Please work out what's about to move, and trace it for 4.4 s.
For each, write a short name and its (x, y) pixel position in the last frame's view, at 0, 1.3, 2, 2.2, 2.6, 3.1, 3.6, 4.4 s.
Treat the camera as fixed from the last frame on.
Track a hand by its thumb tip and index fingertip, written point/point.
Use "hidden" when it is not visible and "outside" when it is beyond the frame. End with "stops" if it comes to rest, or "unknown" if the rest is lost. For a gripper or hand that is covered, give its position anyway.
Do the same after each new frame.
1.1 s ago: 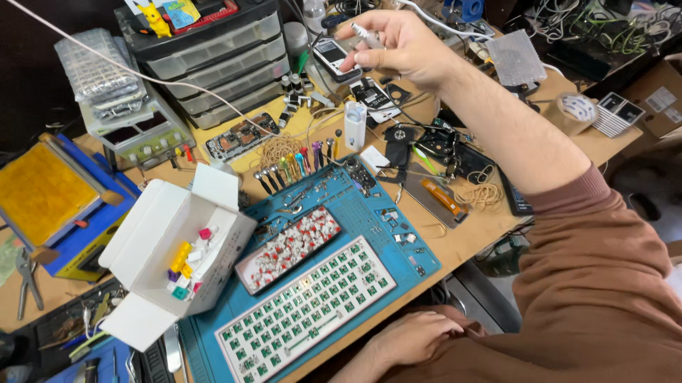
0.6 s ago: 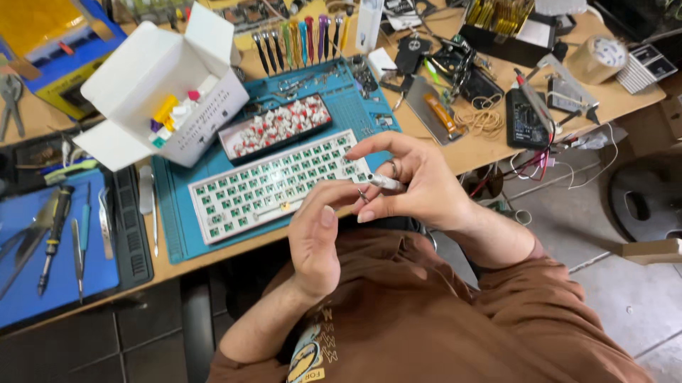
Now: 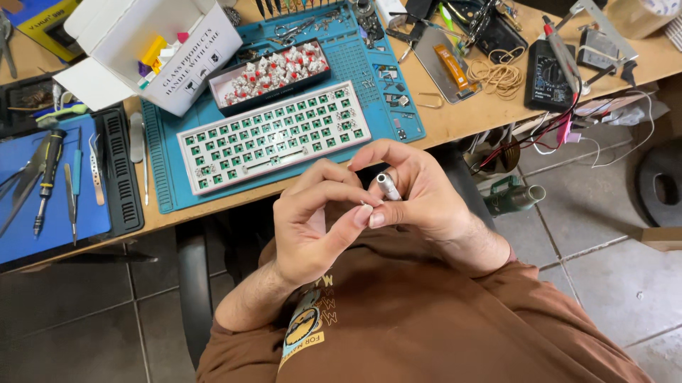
silver precision screwdriver: (389, 188) (355, 185) (349, 177) (346, 178) (348, 184) (364, 154) (248, 77) hidden
small metal screwdriver bit: hidden (329, 182) (329, 168) (328, 162) (334, 163) (315, 165) (250, 111) hidden
left hand: (369, 208)/(373, 200) (328, 179)/(336, 173) (326, 166)/(333, 159) (326, 160)/(333, 155) (330, 163)/(340, 163) (324, 166)/(322, 160) (207, 138)/(206, 130) (250, 113)/(251, 97)
right hand: (367, 222)/(355, 163) (354, 184)/(363, 179) (353, 178)/(359, 175) (353, 175)/(352, 171) (356, 179)/(352, 178) (355, 161)/(368, 139) (242, 87)/(238, 51) (254, 88)/(262, 88)

